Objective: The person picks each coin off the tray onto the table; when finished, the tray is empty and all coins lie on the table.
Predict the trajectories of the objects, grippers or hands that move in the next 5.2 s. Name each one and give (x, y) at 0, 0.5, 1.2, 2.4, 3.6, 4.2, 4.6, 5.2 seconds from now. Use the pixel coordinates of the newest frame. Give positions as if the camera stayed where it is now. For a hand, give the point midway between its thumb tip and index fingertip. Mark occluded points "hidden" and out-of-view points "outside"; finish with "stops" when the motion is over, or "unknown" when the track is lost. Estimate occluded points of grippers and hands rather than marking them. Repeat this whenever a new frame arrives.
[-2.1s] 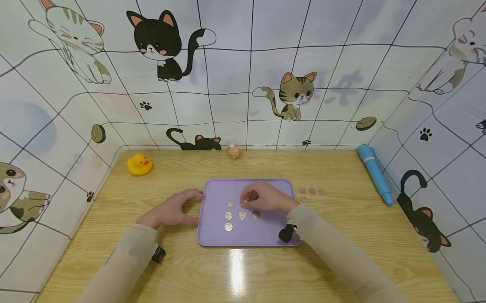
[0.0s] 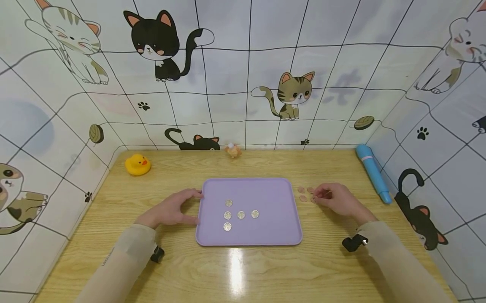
right hand: (317, 199) (315, 198) (315, 199) (306, 188) (239, 201) (230, 204) stops

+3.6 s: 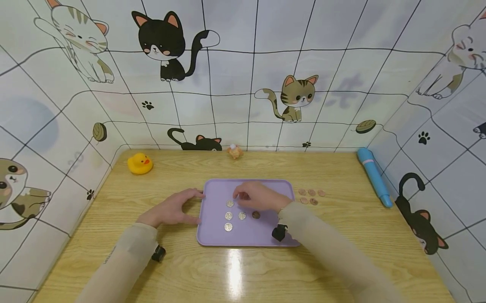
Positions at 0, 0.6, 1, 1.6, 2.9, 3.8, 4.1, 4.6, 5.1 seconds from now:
silver coin: (230, 204) (230, 204) (230, 203) (231, 204) (232, 204) (247, 204) (261, 202) (291, 197) (317, 197)
right hand: (240, 201) (231, 204) (232, 205) (234, 206) (233, 207) (250, 205) (264, 203) (295, 197) (321, 196)

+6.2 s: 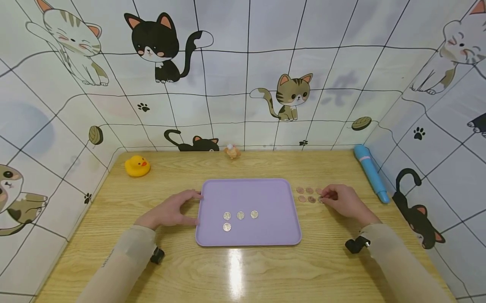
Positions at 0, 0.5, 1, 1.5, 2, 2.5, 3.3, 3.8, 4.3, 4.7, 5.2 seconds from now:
right hand: (325, 198) (325, 198) (324, 194) (293, 196) (261, 213) (256, 218) (259, 217) (259, 217) (259, 216) (260, 213) (264, 213)

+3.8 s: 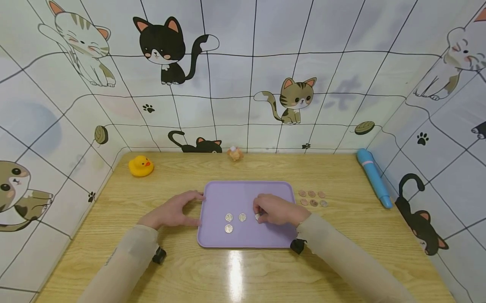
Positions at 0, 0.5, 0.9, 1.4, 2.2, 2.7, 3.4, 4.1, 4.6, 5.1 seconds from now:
silver coin: (257, 216) (258, 215) (260, 213) (263, 214) (297, 206) (309, 210) stops
right hand: (261, 219) (261, 218) (262, 215) (266, 215) (302, 206) (314, 209) (311, 212) (310, 214) (310, 212) (311, 205)

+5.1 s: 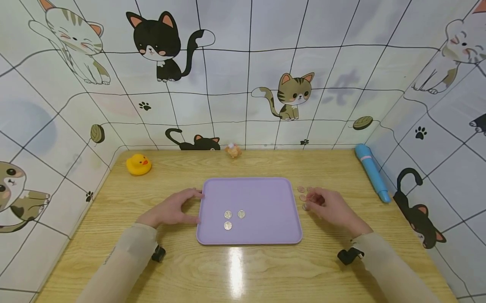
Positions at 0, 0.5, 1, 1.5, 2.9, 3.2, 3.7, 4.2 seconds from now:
right hand: (309, 202) (285, 203) (257, 209) (242, 216) stops

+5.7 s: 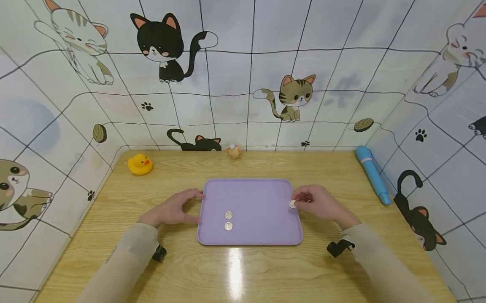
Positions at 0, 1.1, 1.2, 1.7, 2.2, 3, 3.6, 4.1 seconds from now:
silver coin: (292, 204) (316, 208) stops
right hand: (297, 204) (319, 208) (319, 208) (319, 208) (319, 207) (295, 198) (251, 210) (233, 216)

